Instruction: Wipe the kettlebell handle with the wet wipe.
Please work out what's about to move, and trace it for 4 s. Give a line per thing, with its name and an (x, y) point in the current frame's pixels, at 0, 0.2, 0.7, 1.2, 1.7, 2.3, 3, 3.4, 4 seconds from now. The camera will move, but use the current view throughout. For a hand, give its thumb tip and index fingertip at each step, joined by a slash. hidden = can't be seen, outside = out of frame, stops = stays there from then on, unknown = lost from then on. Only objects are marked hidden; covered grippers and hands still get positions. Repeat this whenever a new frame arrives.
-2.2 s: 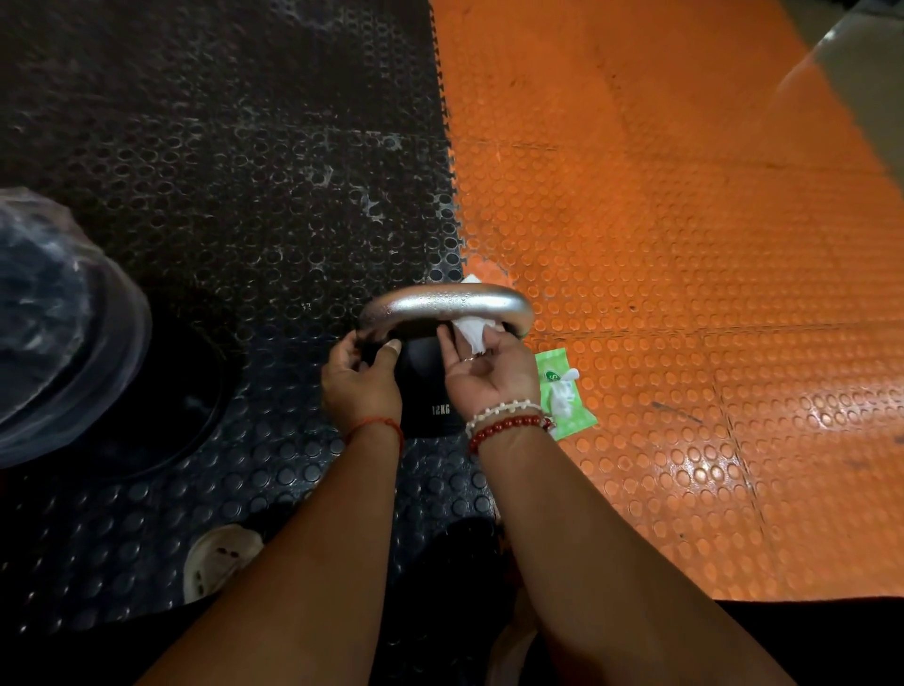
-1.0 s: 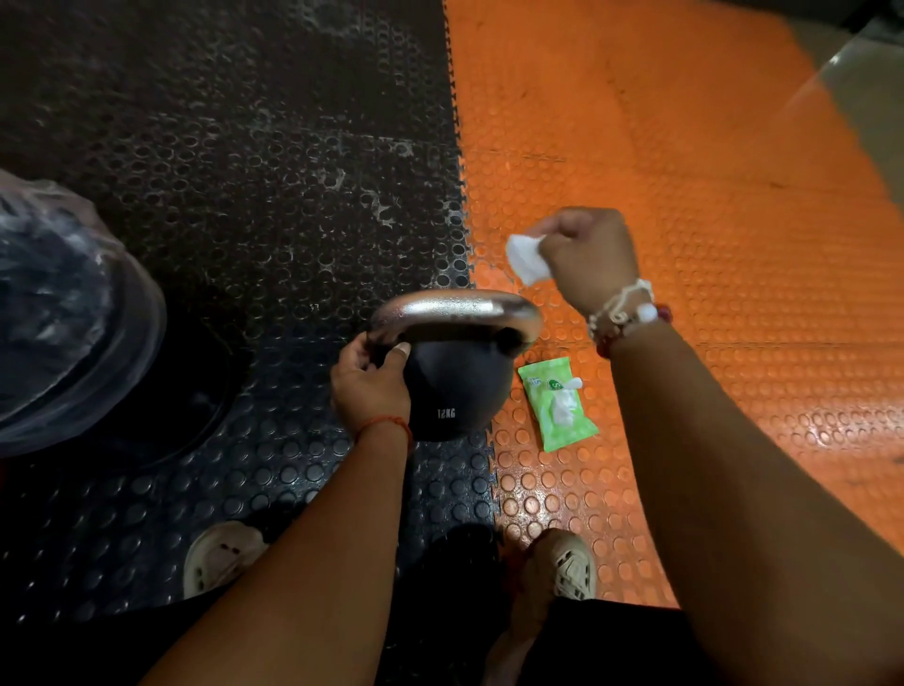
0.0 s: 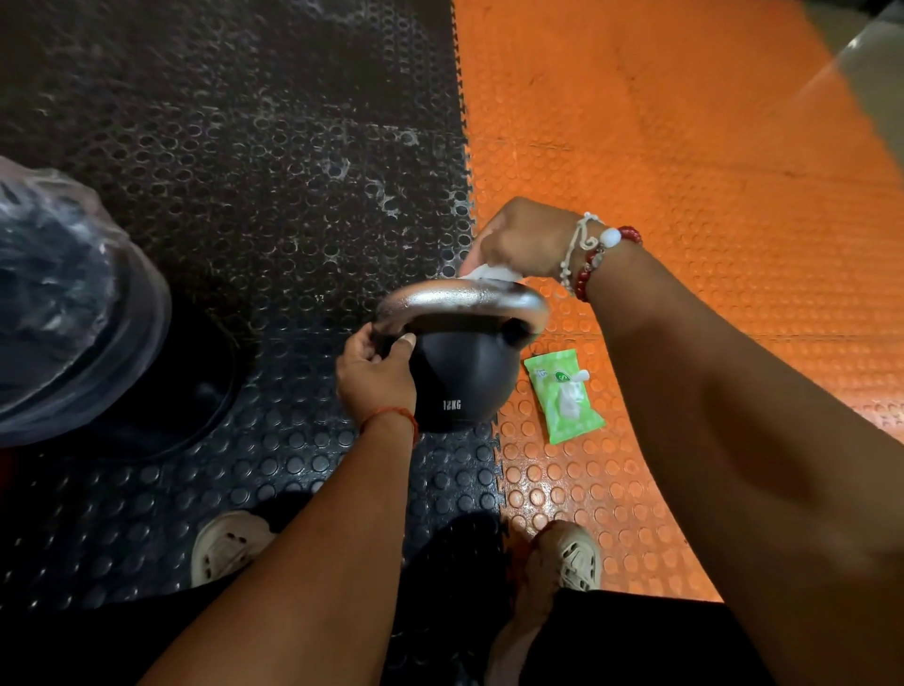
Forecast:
white wet wipe: (492, 274) (489, 276) (473, 282) (470, 283) (477, 284) (476, 283) (470, 287) (479, 285) (480, 287)
right hand: (486, 251)/(461, 269) (485, 258)/(460, 278) (482, 265)/(457, 276) (486, 268)/(463, 274) (498, 281)/(474, 279) (496, 285)/(474, 282) (482, 306)/(466, 304) (492, 298)/(479, 299) (490, 302)/(477, 293)

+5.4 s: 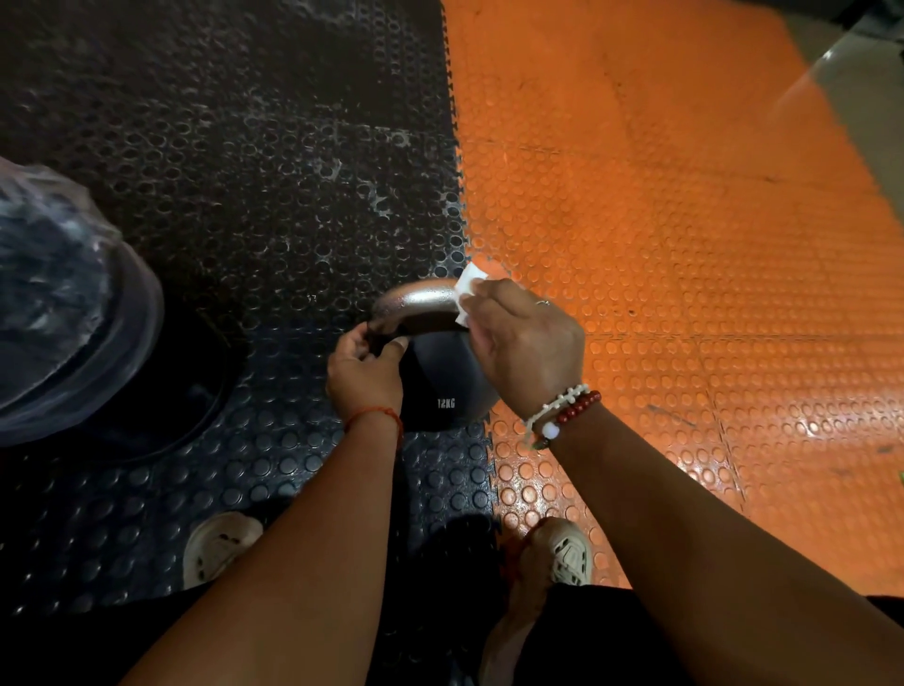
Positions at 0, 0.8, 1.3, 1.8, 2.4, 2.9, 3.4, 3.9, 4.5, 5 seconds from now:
white wet wipe: (468, 291) (470, 332) (455, 325) (451, 316) (445, 316) (447, 316) (448, 328) (444, 332) (467, 267) (441, 277)
right hand: (470, 304)/(465, 295) (479, 325)/(480, 319) (459, 320)/(455, 301) (457, 314)/(455, 295) (452, 314)/(451, 297) (454, 316)/(453, 296) (450, 321)/(448, 302) (451, 334)/(444, 315) (464, 249)/(452, 259) (442, 273)/(423, 287)

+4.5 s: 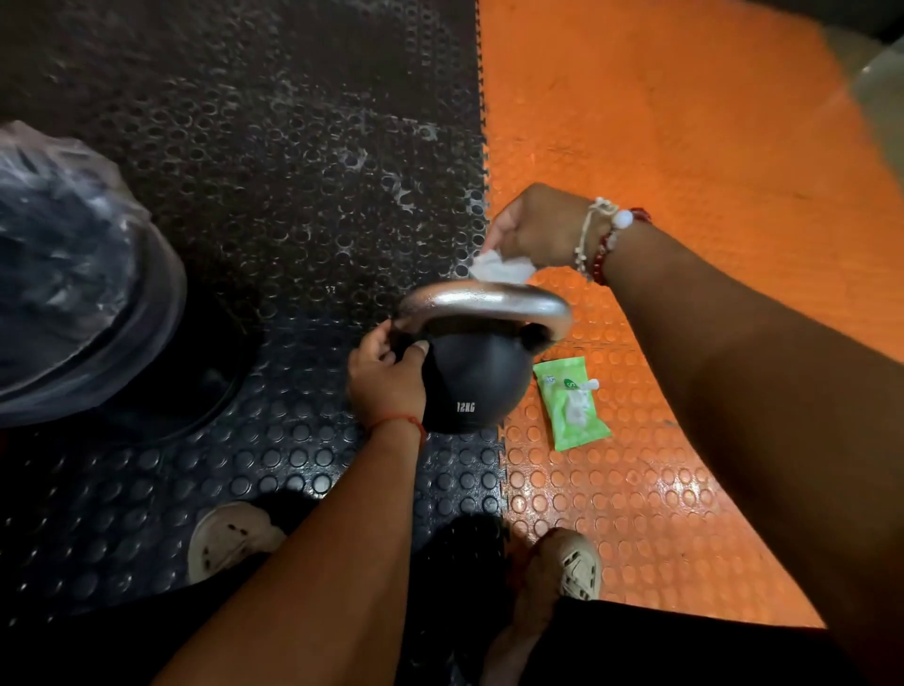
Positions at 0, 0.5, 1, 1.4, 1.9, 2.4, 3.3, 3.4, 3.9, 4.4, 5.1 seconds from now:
white wet wipe: (500, 269) (473, 278) (484, 278) (474, 286) (466, 288) (469, 287) (460, 294) (461, 291) (460, 295) (477, 296) (477, 333)
left hand: (419, 341)/(391, 321) (420, 342)/(394, 322) (421, 342)/(392, 322) (420, 341)/(390, 321) (420, 343)/(395, 323) (420, 343)/(395, 323) (416, 344)/(394, 322) (416, 344)/(395, 323) (417, 344)/(394, 322) (415, 344)/(395, 322) (401, 355)/(394, 321)
right hand: (498, 251)/(485, 260) (474, 274)/(454, 287) (469, 270)/(459, 276) (475, 273)/(463, 280) (476, 276)/(465, 280) (480, 278)/(465, 281) (474, 305)/(456, 302) (484, 309)/(465, 311) (474, 314)/(462, 314) (486, 314)/(474, 312) (481, 329)/(480, 319)

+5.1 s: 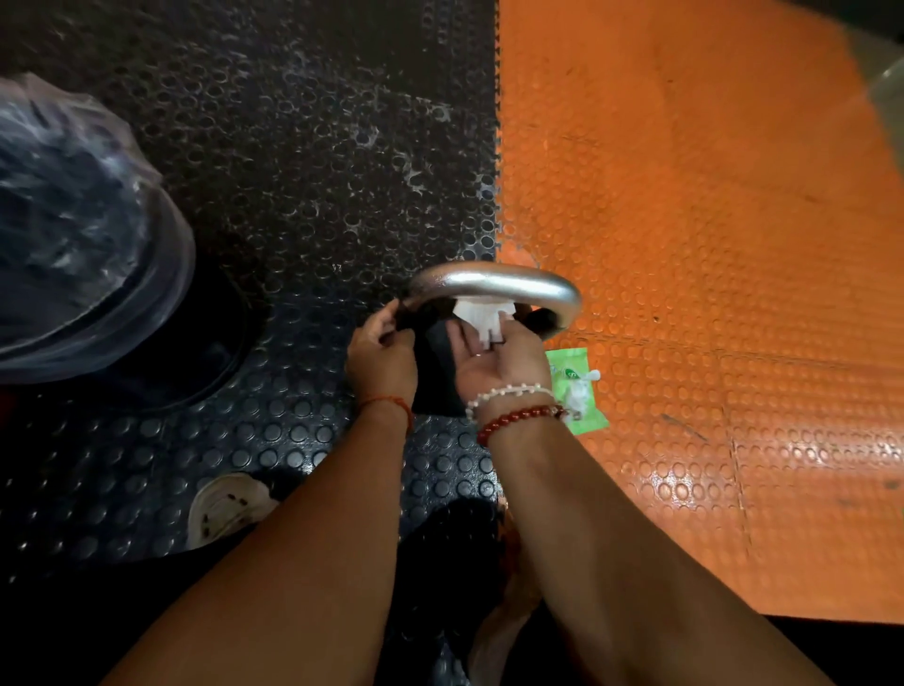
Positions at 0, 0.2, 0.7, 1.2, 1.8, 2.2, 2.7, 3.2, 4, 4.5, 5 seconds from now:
white wet wipe: (484, 315) (476, 310) (473, 305) (468, 305) (478, 326) (493, 230) (462, 261) (458, 264) (438, 282) (437, 281) (455, 282)
right hand: (490, 312)/(488, 302) (476, 312)/(472, 288) (475, 308)/(479, 277) (471, 308)/(476, 282) (481, 328)/(475, 302) (506, 212)/(490, 222) (450, 251)/(452, 259) (444, 253)/(438, 257) (447, 267)/(429, 273) (451, 278)/(435, 284) (474, 293)/(456, 290)

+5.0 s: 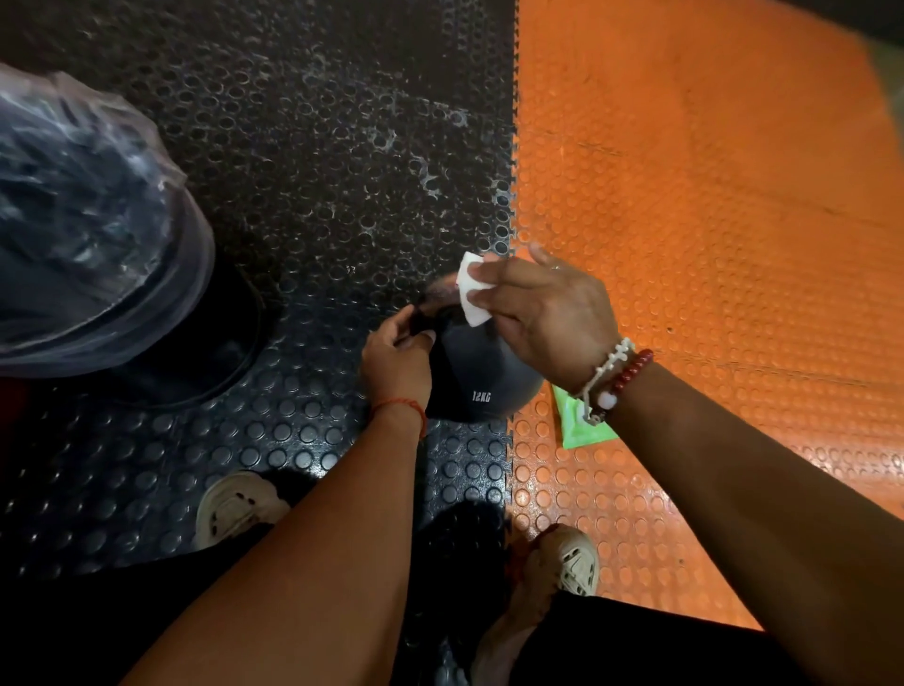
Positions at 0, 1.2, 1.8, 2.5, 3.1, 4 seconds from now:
white wet wipe: (473, 289) (482, 313) (475, 316) (481, 317) (480, 321) (482, 265)
right hand: (492, 300)/(474, 297) (481, 315)/(488, 294) (481, 321)/(479, 296) (490, 321)/(485, 296) (486, 332)/(480, 303) (484, 255)/(470, 261)

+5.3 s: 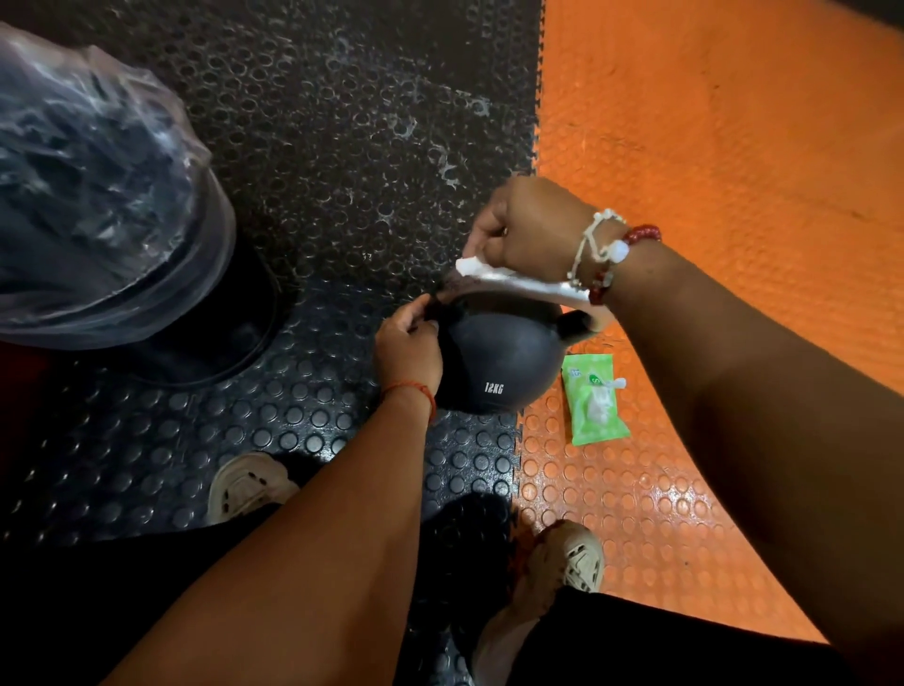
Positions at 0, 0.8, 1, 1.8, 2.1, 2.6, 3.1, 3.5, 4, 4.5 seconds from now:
left hand: (432, 323)/(435, 296) (465, 264)/(475, 256) (462, 267)/(488, 251) (477, 265)/(489, 248) (470, 272)/(486, 258) (459, 280)/(480, 268) (456, 266)/(487, 250) (450, 278)/(473, 249) (454, 269)/(482, 248) (446, 255)/(468, 250)
right hand: (486, 251)/(462, 260) (508, 278)/(503, 272) (515, 271)/(506, 273) (561, 325)/(577, 326) stops

